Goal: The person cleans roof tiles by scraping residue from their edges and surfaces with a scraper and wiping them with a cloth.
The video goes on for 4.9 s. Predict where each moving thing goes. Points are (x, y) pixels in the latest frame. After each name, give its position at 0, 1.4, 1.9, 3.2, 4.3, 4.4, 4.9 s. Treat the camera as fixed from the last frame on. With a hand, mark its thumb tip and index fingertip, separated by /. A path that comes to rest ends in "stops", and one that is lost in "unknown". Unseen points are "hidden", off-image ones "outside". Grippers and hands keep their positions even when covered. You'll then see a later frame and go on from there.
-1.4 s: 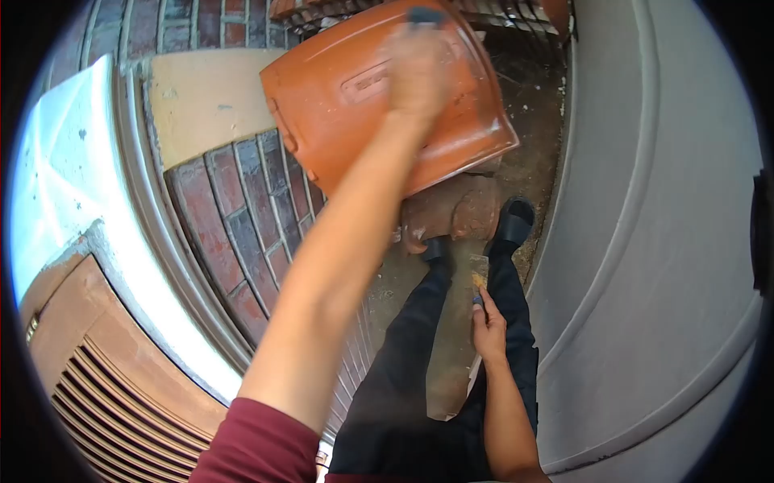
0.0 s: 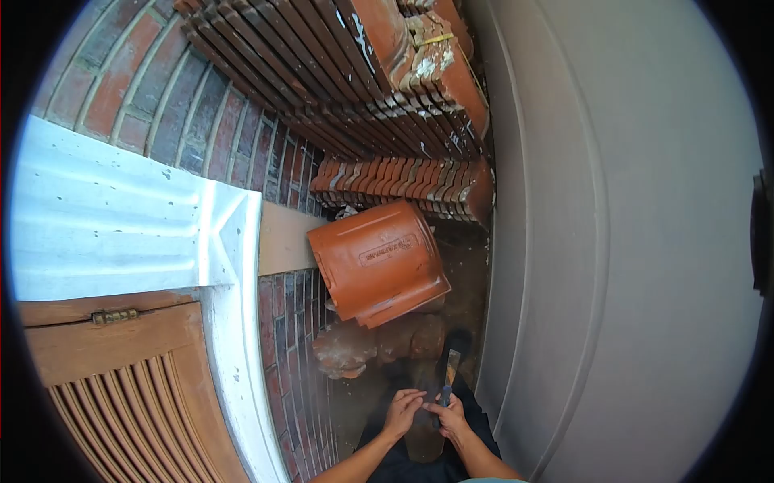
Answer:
curved orange roof tile: (379, 263) (379, 263) (379, 263) (378, 263) (405, 264) (419, 269) (439, 403)
dark cloth: (423, 398) (355, 425) (329, 411) hidden hidden hidden hidden
blue-handled metal scraper: (450, 378) (546, 439) outside hidden hidden hidden hidden
left hand: (420, 400)/(420, 389) (349, 419)/(353, 406) (321, 412)/(320, 391) (331, 311)/(317, 306) (399, 281)/(394, 275) (421, 303)/(410, 297) (418, 477)/(411, 474)
right hand: (424, 404)/(437, 398) (504, 478)/(518, 465) outside unknown

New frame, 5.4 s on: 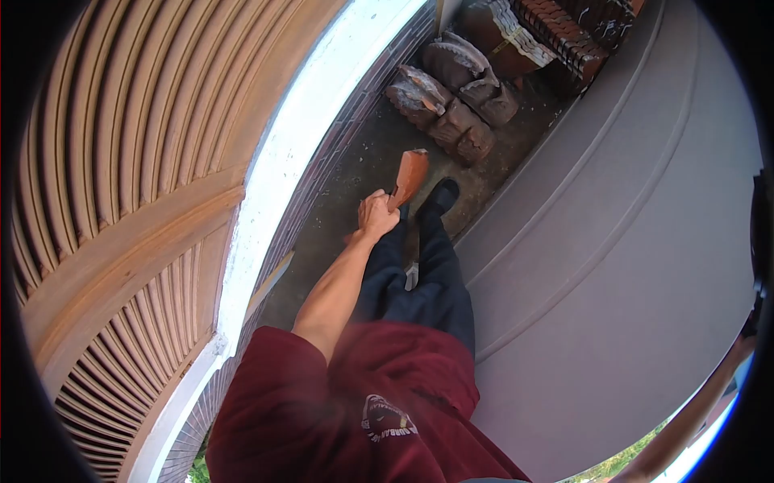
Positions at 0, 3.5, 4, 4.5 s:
curved orange roof tile: (403, 187) hidden hidden (413, 142)

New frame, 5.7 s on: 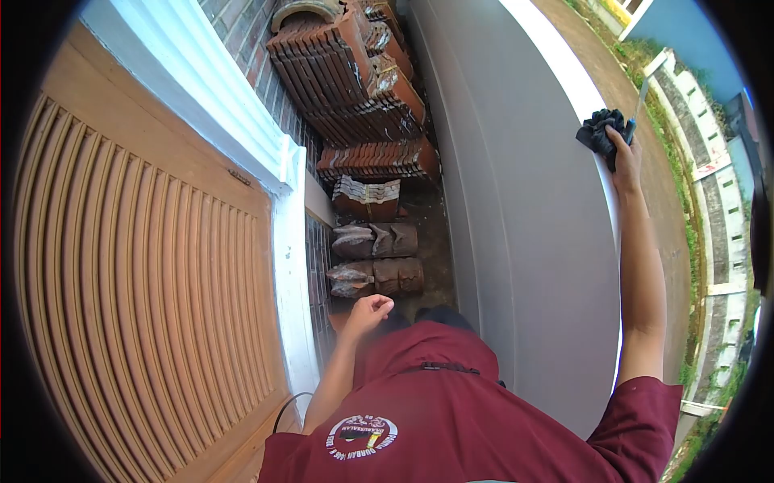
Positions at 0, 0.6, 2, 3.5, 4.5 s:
dark cloth: (602, 133) (602, 132) (607, 157) (371, 110) (345, 28)
blue-handled metal scraper: (635, 116) (632, 116) (646, 151) (428, 118) (418, 106)
left hand: (391, 302)/(391, 303) (373, 228)/(372, 222) (348, 27)/(341, 19) (366, 102)/(364, 104) (341, 34)/(344, 26)
right hand: (608, 125)/(606, 120) (608, 124)/(606, 123) (613, 155)/(618, 155) (426, 133)/(428, 134) (428, 117)/(428, 110)

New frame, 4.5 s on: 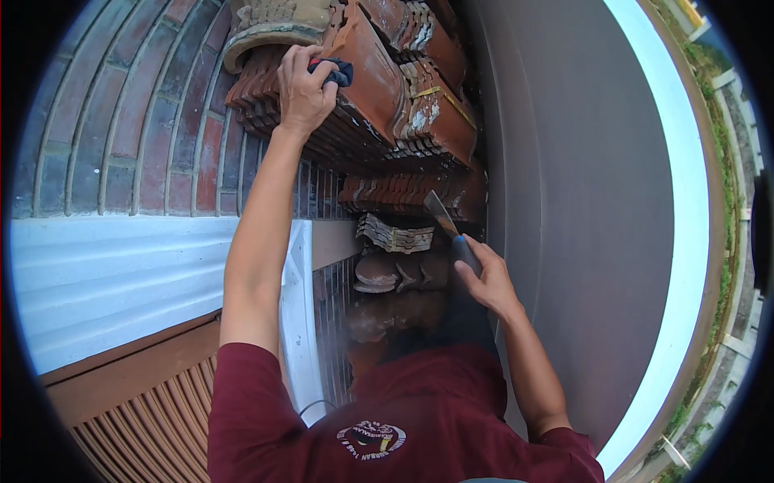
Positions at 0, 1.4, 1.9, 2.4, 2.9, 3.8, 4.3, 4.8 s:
blue-handled metal scraper: (452, 232) (359, 128) (349, 134) (346, 136) (351, 137) (352, 142) (348, 139) (354, 146)
left hand: (329, 84)/(332, 69) (340, 80)/(337, 56) stops
right hand: (461, 260)/(466, 238) (371, 126)/(373, 124) (369, 137)/(367, 133) (366, 139)/(365, 134) (370, 144)/(368, 138) (370, 150)/(371, 142) stops

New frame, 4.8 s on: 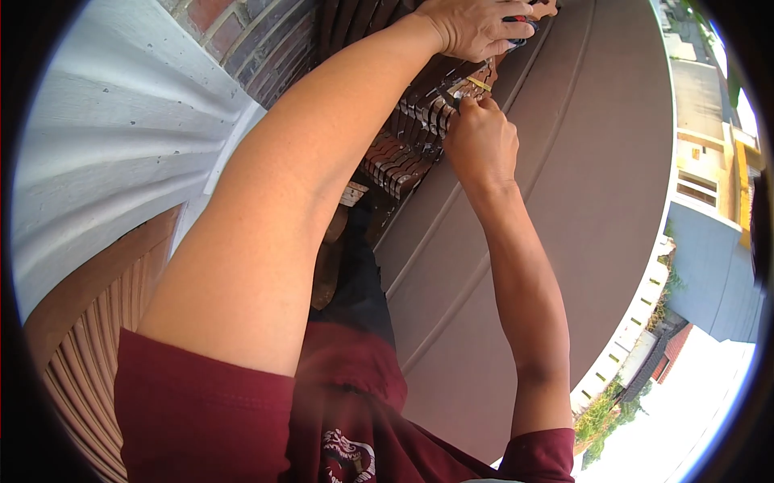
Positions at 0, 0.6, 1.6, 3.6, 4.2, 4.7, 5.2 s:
dark cloth: (519, 29) (518, 28) (518, 28) hidden hidden outside (509, 26)
blue-handled metal scraper: (452, 103) (449, 101) (447, 102) (406, 142) (407, 133) (414, 133) (416, 128)
left hand: (511, 46)/(526, 29) (511, 45)/(524, 29) (513, 44)/(527, 28) (512, 46)/(524, 39) (514, 39)/(517, 23) outside/(519, 7) (514, 31)/(526, 23)
right hand: (467, 124)/(470, 113) (456, 127)/(458, 114) (460, 123)/(462, 110) (391, 163)/(398, 154) (398, 148)/(401, 144) (409, 147)/(410, 142) (412, 144)/(413, 138)

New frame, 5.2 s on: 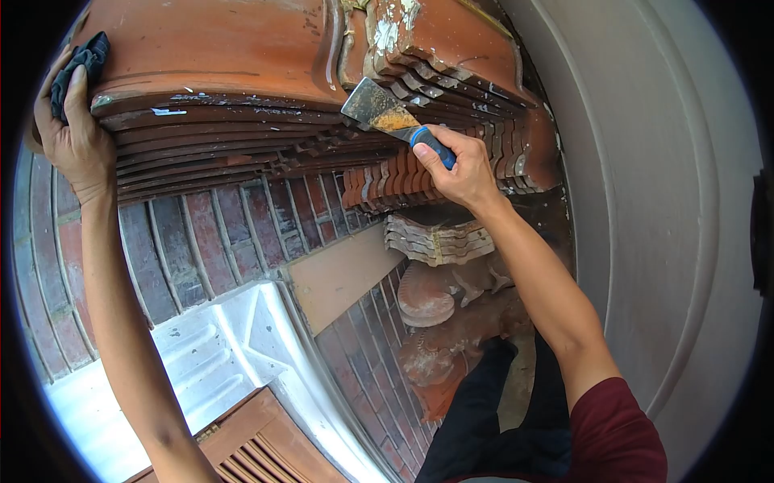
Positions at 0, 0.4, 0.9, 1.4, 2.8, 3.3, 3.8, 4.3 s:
dark cloth: (80, 70) (79, 72) (78, 71) (78, 72) (63, 102) (73, 115) (77, 109) (76, 81)
blue-handled metal scraper: (398, 124) (396, 121) (399, 128) (394, 126) (347, 125) (341, 129) (256, 111) (277, 104)
right hand: (418, 149)/(420, 136) (416, 141)/(418, 130) (419, 151)/(424, 136) (415, 147)/(419, 133) (367, 147)/(375, 132) (346, 152)/(356, 135) (270, 142)/(280, 119) (325, 145)/(281, 100)

